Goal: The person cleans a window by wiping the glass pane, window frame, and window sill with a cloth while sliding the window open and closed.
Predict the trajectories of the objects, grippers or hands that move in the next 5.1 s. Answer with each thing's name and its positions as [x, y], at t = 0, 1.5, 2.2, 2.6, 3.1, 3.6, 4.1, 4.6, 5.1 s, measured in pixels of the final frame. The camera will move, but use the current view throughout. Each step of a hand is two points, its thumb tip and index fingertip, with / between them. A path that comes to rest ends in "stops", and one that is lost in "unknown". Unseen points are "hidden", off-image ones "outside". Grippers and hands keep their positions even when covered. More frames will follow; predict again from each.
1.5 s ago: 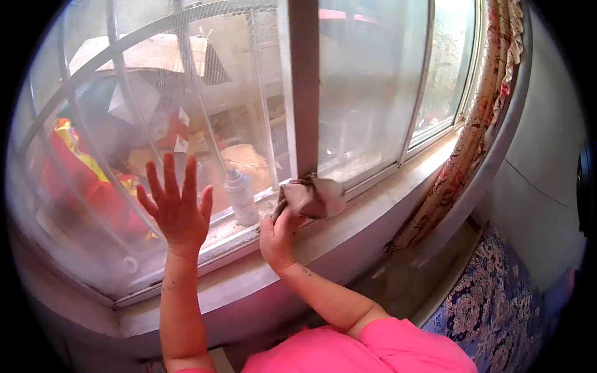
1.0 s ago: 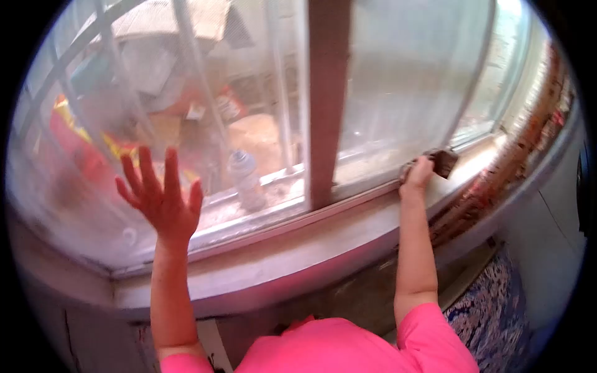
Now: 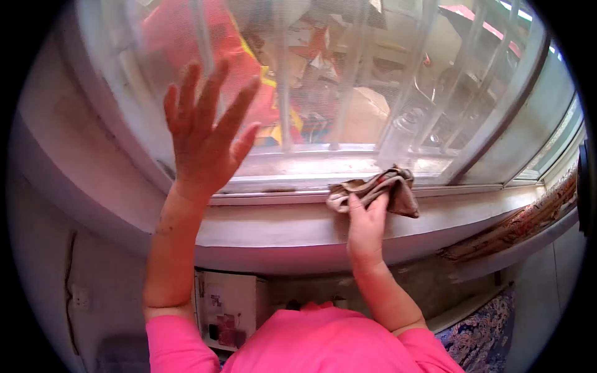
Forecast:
patterned cleaning cloth: [378, 191] [423, 189] [349, 196] [375, 212] [399, 226] [399, 235] [364, 246] [255, 247] [287, 106]
sliding mesh window screen: [312, 75] [312, 75] [312, 75] [303, 67] [314, 61] [340, 63] [376, 68] [371, 73] [371, 73]
left hand: [248, 126]/[254, 83] [137, 140]/[126, 122] [135, 140]/[120, 124] [144, 144]/[114, 131] [138, 130]/[115, 138] [190, 113]/[166, 117] [256, 125]/[236, 100] [243, 245]/[219, 216] [261, 111]/[269, 102]
right hand: [351, 194]/[373, 174] [436, 197]/[437, 184] [373, 200]/[368, 191] [399, 223]/[389, 212] [417, 239]/[412, 227] [412, 246]/[414, 236] [386, 255]/[380, 244] [334, 274]/[317, 243] [353, 238]/[340, 234]

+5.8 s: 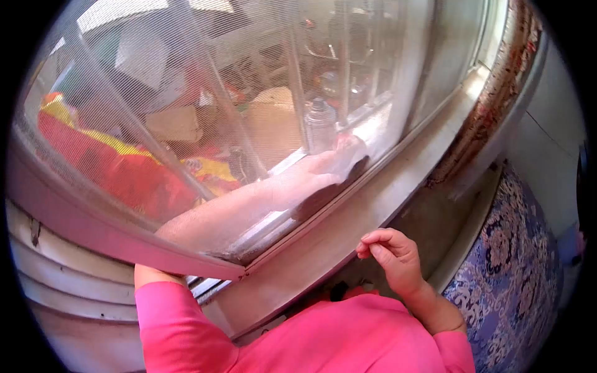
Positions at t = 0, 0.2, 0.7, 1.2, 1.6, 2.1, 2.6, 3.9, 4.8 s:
patterned cleaning cloth: [334, 182] [324, 186] [300, 167] [337, 175] [268, 181] [244, 203] [248, 239] [228, 207] [294, 212]
left hand: [336, 180]/[344, 156] [338, 181]/[336, 175] [297, 170]/[300, 150] [356, 175]/[350, 169] [287, 176]/[271, 169] [260, 213]/[261, 205] [271, 239]/[271, 236] [251, 198]/[254, 190] [326, 197]/[328, 184]
right hand: [374, 247]/[363, 241] [368, 257]/[358, 249] [369, 253]/[359, 246] [366, 250]/[356, 243] [377, 246]/[369, 238] [377, 256]/[370, 249] [379, 256]/[371, 250] [391, 252]/[385, 247] [388, 257]/[381, 251]

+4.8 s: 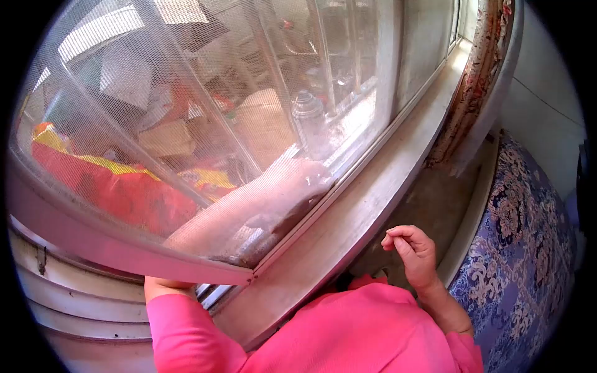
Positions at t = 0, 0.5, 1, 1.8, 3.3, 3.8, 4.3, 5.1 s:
patterned cleaning cloth: [294, 207] [307, 193] [305, 194] [227, 192] [340, 155] [351, 142] [340, 160] [247, 243]
left hand: [323, 187]/[325, 174] [326, 182]/[335, 172] [316, 181]/[326, 178] [222, 166]/[213, 158] [349, 147]/[359, 139] [369, 133]/[373, 134] [347, 151]/[357, 149] [254, 222]/[260, 217]

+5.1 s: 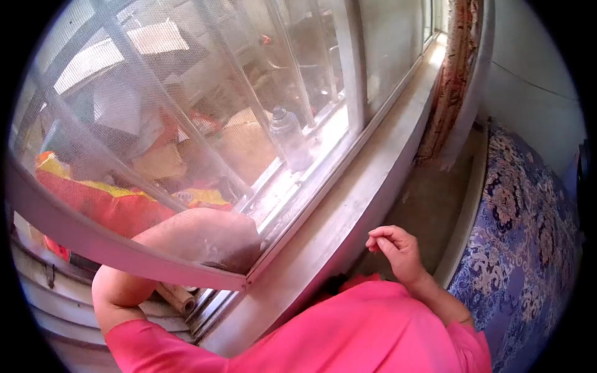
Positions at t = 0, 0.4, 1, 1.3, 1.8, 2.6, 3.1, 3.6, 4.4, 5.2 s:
patterned cleaning cloth: [238, 252] [282, 194] [249, 236] [228, 252] [282, 203] [317, 161] [332, 134] [296, 152] [257, 190] [195, 204]
left hand: [243, 233]/[249, 228] [295, 198]/[290, 200] [247, 236]/[242, 234] [238, 245]/[234, 244] [298, 201]/[306, 192] [326, 159]/[341, 142] [336, 116]/[346, 103] [308, 141]/[310, 134] [282, 195]/[286, 192] [235, 196]/[231, 191]
right hand: [380, 239]/[371, 234] [392, 224]/[385, 220] [390, 221]/[382, 217] [394, 216]/[386, 213] [392, 220]/[384, 217] [371, 228]/[363, 223] [366, 230]/[358, 224] [369, 236]/[360, 231] [377, 240]/[370, 235] [371, 235]/[363, 231]

